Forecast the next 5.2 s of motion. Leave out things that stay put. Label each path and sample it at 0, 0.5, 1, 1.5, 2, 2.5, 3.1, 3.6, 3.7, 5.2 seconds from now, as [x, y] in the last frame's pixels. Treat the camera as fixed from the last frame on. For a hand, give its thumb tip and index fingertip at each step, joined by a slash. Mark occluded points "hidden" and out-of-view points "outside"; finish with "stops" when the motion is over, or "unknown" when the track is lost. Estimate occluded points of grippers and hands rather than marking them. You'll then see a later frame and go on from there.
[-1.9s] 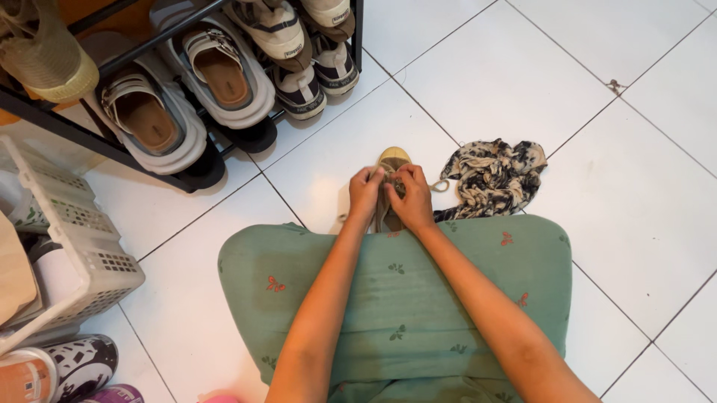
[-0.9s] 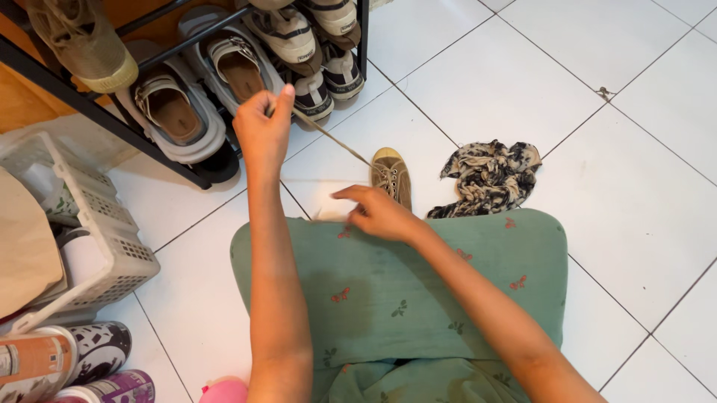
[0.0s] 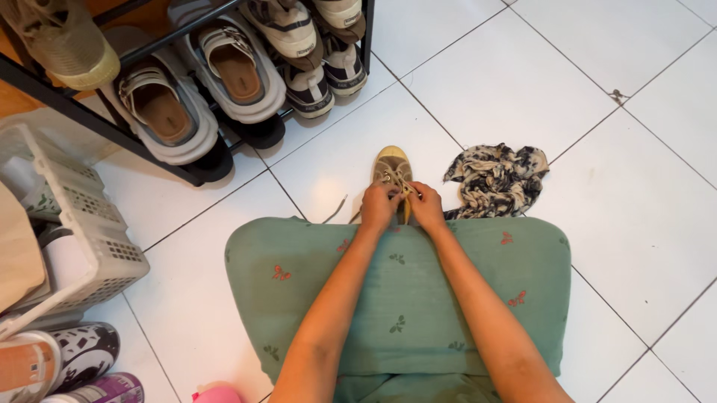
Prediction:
tan shoelace: [394, 182] [392, 175] [393, 175] [392, 176] [388, 176] [390, 180] [394, 177] [410, 172] [416, 171] [380, 184]
left hand: [400, 193]/[397, 188] [393, 173]/[387, 179] [395, 173]/[392, 177] [397, 184]/[392, 181] [385, 177]/[386, 177] [386, 185]/[385, 185] [393, 180]/[391, 180] [397, 197]/[379, 164] [395, 199]/[374, 164] [373, 183]/[373, 183]
right hand: [409, 192]/[406, 184] [410, 193]/[403, 185] [409, 194]/[401, 185] [407, 193]/[399, 184] [404, 192]/[397, 185] [406, 195]/[398, 187] [406, 187]/[400, 181] [448, 157]/[446, 158] [480, 139]/[471, 142] [384, 193]/[383, 191]

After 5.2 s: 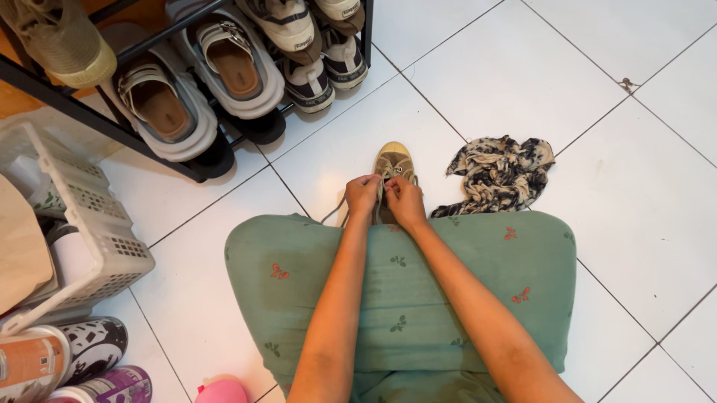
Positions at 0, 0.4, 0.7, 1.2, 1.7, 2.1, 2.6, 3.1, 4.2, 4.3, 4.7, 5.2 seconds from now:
tan shoelace: [385, 179] [386, 182] [381, 180] [364, 207] [386, 185] [372, 167] [382, 187] [399, 175] [419, 174] [431, 168] [406, 179] [399, 182]
left hand: [378, 178]/[379, 178] [381, 184]/[381, 184] [368, 171]/[362, 166] [319, 196]/[326, 174] [377, 187]/[372, 186] [327, 122]/[337, 120] [378, 127]/[378, 126] [402, 180]/[400, 182] [386, 179]/[377, 165] [372, 170]/[368, 162] [396, 202]/[393, 183] [395, 187]/[390, 183]
right hand: [389, 188]/[389, 186] [391, 188]/[392, 183] [399, 194]/[403, 180] [386, 210]/[397, 182] [401, 196]/[409, 180] [411, 188]/[418, 180] [416, 185]/[417, 183] [415, 186]/[409, 185] [459, 136]/[459, 140] [527, 102]/[528, 112] [421, 168]/[421, 163] [400, 191]/[401, 190]

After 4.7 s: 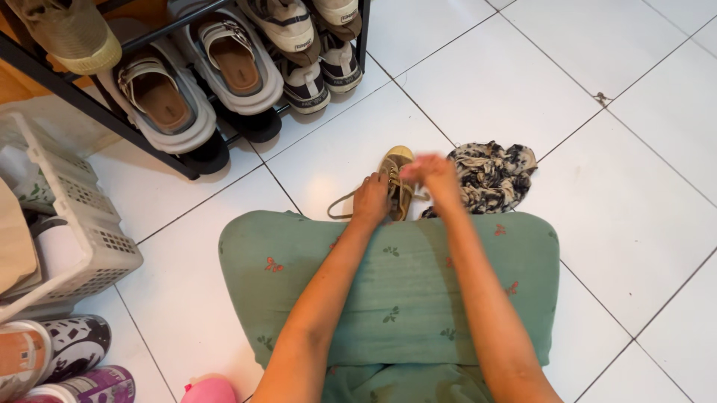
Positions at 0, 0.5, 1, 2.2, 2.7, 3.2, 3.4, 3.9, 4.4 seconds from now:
tan shoelace: [398, 177] [390, 181] [372, 179] [380, 167] [399, 175] stops
left hand: [387, 201]/[384, 181] [385, 186]/[381, 182] [339, 156]/[344, 159] [369, 134]/[360, 149] [402, 176]/[404, 170] [400, 182]/[403, 179] [401, 184]/[404, 182] [397, 187]/[399, 190] [399, 185]/[400, 183]
right hand: [412, 167]/[412, 162] [391, 190]/[391, 189] [390, 186]/[402, 174] [396, 201]/[402, 197] [411, 191]/[406, 191] stops

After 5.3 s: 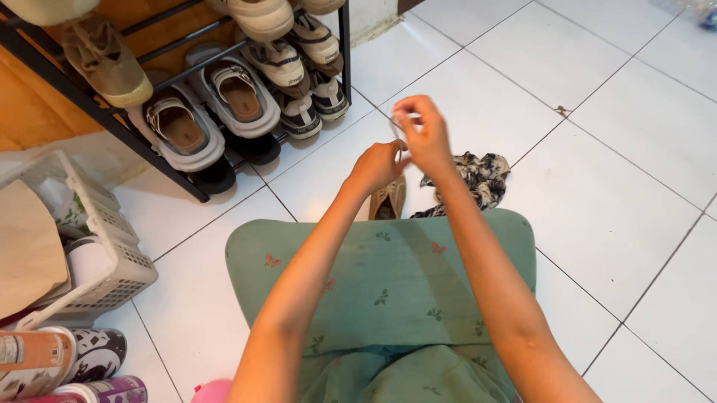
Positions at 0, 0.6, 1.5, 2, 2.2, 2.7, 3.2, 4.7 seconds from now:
tan shoelace: [399, 143] [395, 175] [404, 167] [409, 160] [405, 157] [380, 179] [385, 185] [394, 179]
left hand: [407, 160]/[399, 159] [397, 141]/[401, 160] [403, 153]/[404, 168] [406, 148]/[401, 169] [403, 146]/[398, 167] [314, 174]/[331, 172] [377, 199]/[376, 191] [399, 189]/[393, 185]
right hand: [400, 113]/[400, 110] [392, 178]/[387, 182] [402, 172]/[404, 164] [405, 179]/[417, 180] [409, 169]/[419, 178] [479, 170]/[471, 170] [398, 194]/[402, 188] [401, 191]/[399, 187]

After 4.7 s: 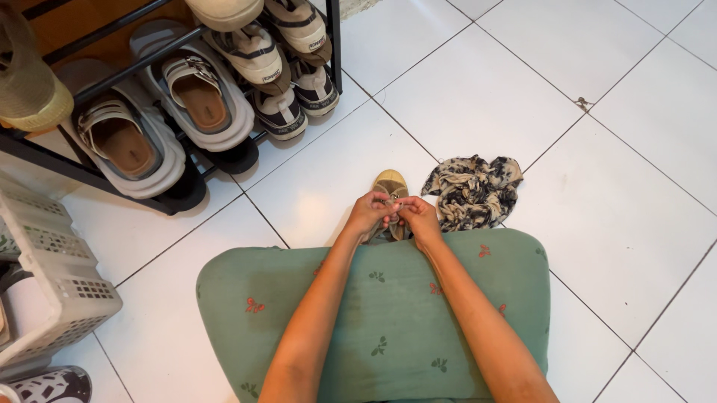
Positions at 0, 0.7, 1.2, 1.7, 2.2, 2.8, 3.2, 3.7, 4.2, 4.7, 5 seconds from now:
tan canvas sneaker: [389, 206] [390, 205] [389, 205] [390, 205] [386, 209] [392, 202] [382, 208] [373, 200] [165, 110] [48, 35] [21, 41]
tan canvas sneaker: [25, 83] [25, 83] [25, 83] [25, 83] [25, 83] [25, 83] [25, 83] [25, 83] [25, 83] [7, 65] [3, 60]
tan shoelace: [393, 207] [394, 206] [394, 206] [390, 203] [390, 202] [387, 201] [378, 203] [378, 203] [158, 88] [32, 6] [4, 9]
left hand: [397, 206]/[390, 200] [394, 211]/[387, 210] [398, 204]/[389, 204] [389, 198]/[380, 200] [395, 186]/[388, 193] [386, 177]/[383, 181] [372, 182]/[360, 174] [365, 216]/[364, 213] [212, 135]/[211, 135] [56, 105]/outside [57, 109]/outside
right hand: [399, 207]/[396, 201] [399, 207]/[396, 205] [387, 219]/[391, 211] [387, 225]/[392, 200] [391, 212]/[398, 210] [374, 242]/[382, 242] [378, 234]/[388, 222] [387, 219]/[403, 207] [250, 140]/[257, 113] [123, 27]/[133, 28] [103, 24]/[111, 33]

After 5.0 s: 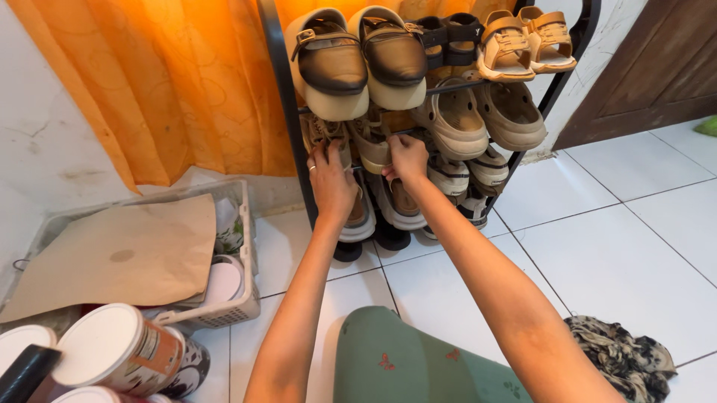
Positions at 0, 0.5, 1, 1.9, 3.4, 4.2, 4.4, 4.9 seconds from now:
tan canvas sneaker: [371, 141] [376, 140] [373, 142] [395, 139] [383, 141] stops
tan canvas sneaker: [323, 137] [324, 143] [324, 141] [325, 143] [337, 143] [337, 153] stops
tan shoelace: [367, 123] [371, 122] [370, 125] [392, 123] [379, 124] hidden hidden hidden
pair of small black sandals: [445, 41] [445, 41] [445, 41] [445, 41] [445, 41] [428, 24] outside [430, 162]
left hand: [347, 174]/[338, 141] [348, 173]/[333, 139] [349, 174]/[335, 140] [349, 175]/[333, 141] [361, 176]/[353, 145] [362, 176]/[352, 147] [363, 178]/[353, 146] [355, 185]/[340, 159]
right hand: [392, 137]/[387, 140] [370, 163]/[401, 123] [370, 175]/[385, 136] [399, 166]/[417, 141] [390, 169]/[400, 142] [441, 4]/[447, 14] outside [411, 200]/[445, 179]

